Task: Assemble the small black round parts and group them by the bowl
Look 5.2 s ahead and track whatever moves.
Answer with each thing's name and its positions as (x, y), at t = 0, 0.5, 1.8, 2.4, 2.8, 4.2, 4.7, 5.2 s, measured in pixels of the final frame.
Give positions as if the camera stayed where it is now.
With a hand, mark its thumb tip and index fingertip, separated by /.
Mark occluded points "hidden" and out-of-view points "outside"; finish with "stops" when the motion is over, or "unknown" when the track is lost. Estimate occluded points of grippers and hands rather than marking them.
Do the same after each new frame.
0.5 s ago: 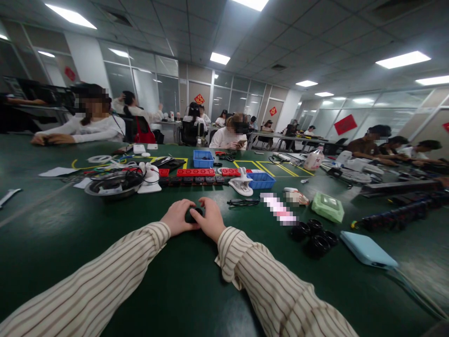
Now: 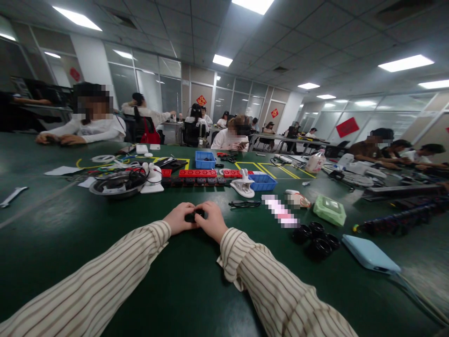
right hand: (196, 215)/(194, 211) (197, 209)/(202, 200) (194, 215)/(198, 210) (195, 211)/(201, 202) (193, 214)/(199, 211) (196, 214)/(195, 205) (193, 214)/(199, 210) (197, 215)/(193, 205)

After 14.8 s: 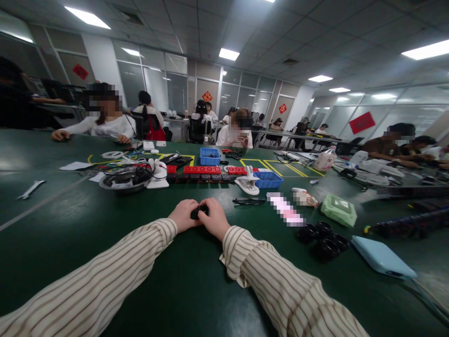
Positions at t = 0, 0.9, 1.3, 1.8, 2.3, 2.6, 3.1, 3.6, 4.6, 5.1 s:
black round cap nut: (202, 209) (203, 208) (202, 209) (203, 208) (202, 210) (203, 208) (202, 210) (204, 208) (260, 272) outside
black threaded round fitting: (196, 213) (195, 214) (195, 215) (196, 215) (195, 214) (196, 215) (196, 214) (196, 214) (202, 211) (223, 211)
left hand: (202, 221)/(202, 209) (202, 220)/(201, 212) (203, 221)/(203, 210) (203, 222)/(202, 211) (202, 222)/(203, 210) (203, 220)/(201, 211) (202, 221)/(202, 209) (203, 220)/(201, 212) (199, 209)/(196, 195) (196, 210)/(198, 199)
right hand: (200, 212)/(200, 208) (197, 210)/(202, 207) (201, 211)/(198, 206) (197, 210)/(204, 206) (201, 212)/(198, 206) (198, 209)/(203, 204) (201, 212)/(198, 208) (198, 209)/(202, 206) (204, 209)/(205, 200) outside/(305, 313)

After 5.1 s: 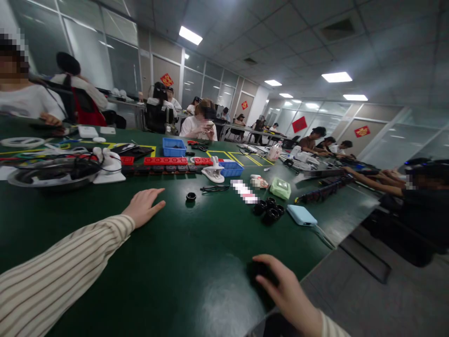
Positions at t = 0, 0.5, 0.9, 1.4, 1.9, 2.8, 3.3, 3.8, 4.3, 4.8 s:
black round cap nut: (265, 273) (284, 224) stops
black threaded round fitting: (191, 198) (191, 198) (191, 198) (183, 203) (250, 247) (309, 220) (287, 218) (287, 220) (283, 217) (283, 217)
right hand: (260, 269)/(255, 257) (286, 222)/(297, 212) (214, 216)/(213, 208) (188, 207)/(178, 202) (261, 261)/(244, 250) (302, 214)/(307, 216) (285, 219)/(285, 214) (280, 219)/(286, 215) (299, 216)/(300, 217) (258, 203)/(257, 195)

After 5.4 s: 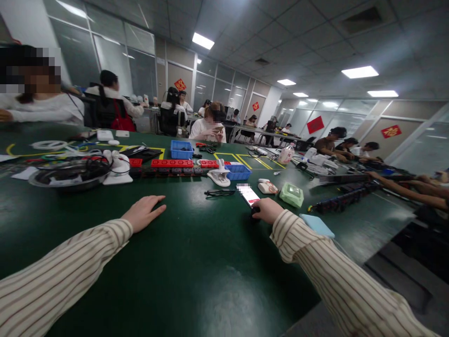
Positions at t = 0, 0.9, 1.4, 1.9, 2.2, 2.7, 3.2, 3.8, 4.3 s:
black round fitting with cap nut: (255, 212) (191, 213) (147, 213) (168, 195) (167, 196) (167, 198) stops
left hand: (165, 206)/(164, 198) (133, 205)/(147, 206) (151, 220)/(153, 210) (170, 199)/(172, 196) (169, 204)/(168, 199) (170, 204)/(168, 199) (169, 203)/(169, 196) (174, 210)/(174, 195) (171, 209)/(172, 200)
right hand: (254, 216)/(250, 210) (112, 253)/(131, 237) (146, 209)/(151, 205) (161, 193)/(167, 189) (163, 192)/(167, 187) (165, 191)/(168, 185) (162, 194)/(169, 189) (165, 193)/(169, 185) (166, 195)/(167, 194)

